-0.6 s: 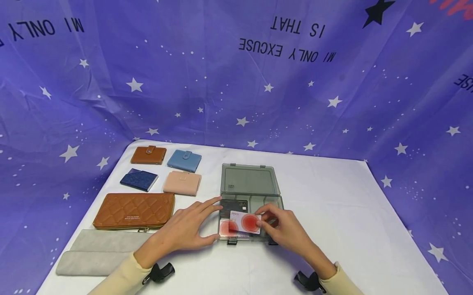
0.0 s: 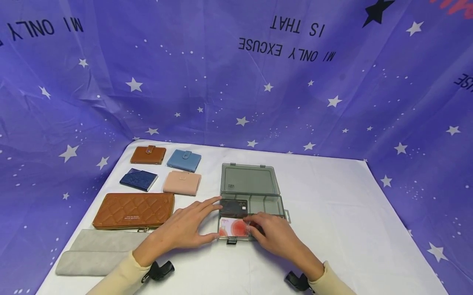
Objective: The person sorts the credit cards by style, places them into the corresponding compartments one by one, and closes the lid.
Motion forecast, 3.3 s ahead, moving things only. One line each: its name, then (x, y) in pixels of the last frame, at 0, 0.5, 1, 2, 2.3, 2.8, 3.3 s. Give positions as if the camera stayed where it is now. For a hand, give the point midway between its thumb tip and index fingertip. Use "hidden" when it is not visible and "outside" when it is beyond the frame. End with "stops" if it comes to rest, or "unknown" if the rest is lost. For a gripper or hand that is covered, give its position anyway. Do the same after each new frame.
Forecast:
translucent gray compartment box with hinged lid: (251, 203) (251, 203) (251, 203) (255, 211) (253, 215) stops
left hand: (219, 222) (216, 170) (216, 172) (222, 179) (234, 223) (232, 233) (233, 234)
right hand: (243, 226) (279, 173) (282, 175) (292, 191) (281, 230) (275, 239) (274, 239)

